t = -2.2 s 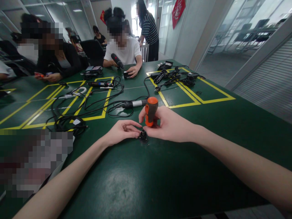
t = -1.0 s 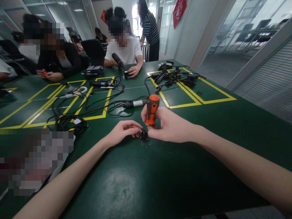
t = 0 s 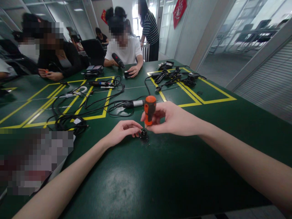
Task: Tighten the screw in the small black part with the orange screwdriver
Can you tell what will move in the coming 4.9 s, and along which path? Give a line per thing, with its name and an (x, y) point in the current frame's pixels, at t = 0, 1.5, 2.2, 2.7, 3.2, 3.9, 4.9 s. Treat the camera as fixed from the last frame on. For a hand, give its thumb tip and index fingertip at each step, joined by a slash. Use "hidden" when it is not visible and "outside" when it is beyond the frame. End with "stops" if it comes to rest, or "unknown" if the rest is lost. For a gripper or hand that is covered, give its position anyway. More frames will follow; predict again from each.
orange and black screwdriver: (149, 113) (152, 113) (150, 112) (152, 110) (151, 111) (151, 114) (143, 110)
small black part: (144, 135) (144, 136) (144, 136) (144, 135) (144, 136) (144, 136) (151, 133)
left hand: (141, 131)/(142, 131) (141, 131)/(141, 132) (142, 131)/(140, 132) (142, 131)/(142, 131) (138, 124)/(140, 123) (155, 109)/(163, 104) (149, 93)/(160, 105)
right hand: (147, 132)/(144, 127) (147, 132)/(134, 120) (151, 132)/(129, 114) (151, 131)/(129, 116) (148, 131)/(137, 129) (151, 136)/(138, 135) (153, 140)/(147, 134)

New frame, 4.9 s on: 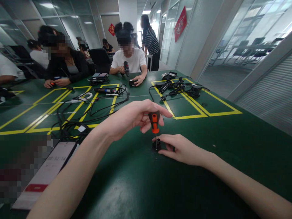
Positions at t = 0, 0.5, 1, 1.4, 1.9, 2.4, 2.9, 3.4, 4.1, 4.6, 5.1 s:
left hand: (162, 107)/(171, 119) (173, 112)/(161, 118) (163, 106)/(165, 119) (166, 113)/(160, 110) (167, 102)/(161, 122) (168, 108)/(163, 115) (163, 103)/(161, 116) (162, 108)/(159, 120) (159, 108)/(155, 114) (160, 102)/(163, 115) (163, 111)/(163, 115)

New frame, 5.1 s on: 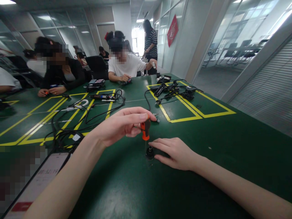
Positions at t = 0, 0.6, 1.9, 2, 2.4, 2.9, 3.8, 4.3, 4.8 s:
left hand: (153, 118)/(155, 121) (153, 117)/(154, 117) (154, 120)/(148, 119) (154, 118)/(147, 120) (148, 106)/(150, 117) (154, 116)/(150, 123) (156, 111)/(152, 123) (151, 109)/(154, 120) (153, 115)/(149, 120)

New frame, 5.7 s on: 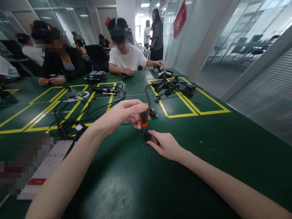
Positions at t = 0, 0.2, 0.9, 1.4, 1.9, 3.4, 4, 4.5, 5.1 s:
left hand: (152, 106)/(148, 116) (152, 107)/(151, 116) (148, 104)/(152, 112) (154, 109)/(146, 116) (150, 102)/(150, 113) (150, 106)/(157, 104) (146, 97)/(140, 116) (149, 106)/(145, 109) (149, 106)/(149, 110)

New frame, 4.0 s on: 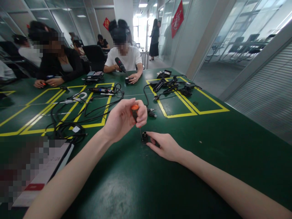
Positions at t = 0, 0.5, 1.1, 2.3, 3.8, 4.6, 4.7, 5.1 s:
orange and black screwdriver: (136, 117) (141, 119) (141, 119) (140, 116) (141, 117) (140, 119) (139, 118) (143, 118)
left hand: (143, 97)/(137, 117) (147, 107)/(143, 110) (147, 107)/(147, 111) (143, 99)/(149, 114) (145, 102)/(146, 114) (148, 105)/(145, 112) (148, 104)/(147, 110) (150, 106)/(148, 113)

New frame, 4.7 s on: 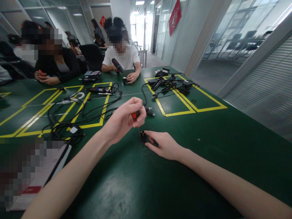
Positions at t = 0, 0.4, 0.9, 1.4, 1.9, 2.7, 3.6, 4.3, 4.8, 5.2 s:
orange and black screwdriver: (136, 117) (140, 117) (138, 118) (136, 115) (137, 116) (138, 117) (142, 122) (143, 120) (140, 117) (141, 120)
left hand: (144, 103)/(144, 109) (146, 105)/(145, 112) (144, 105)/(144, 112) (139, 97)/(142, 112) (143, 100)/(146, 107) (146, 105)/(142, 110) (151, 109)/(149, 117) (151, 107)/(150, 113) (145, 100)/(153, 115) (153, 113)/(145, 111)
right hand: (147, 144)/(141, 134) (147, 144)/(141, 134) (147, 144)/(141, 134) (147, 143)/(142, 134) (149, 141)/(145, 137) (150, 142)/(147, 143) (145, 142)/(142, 135) stops

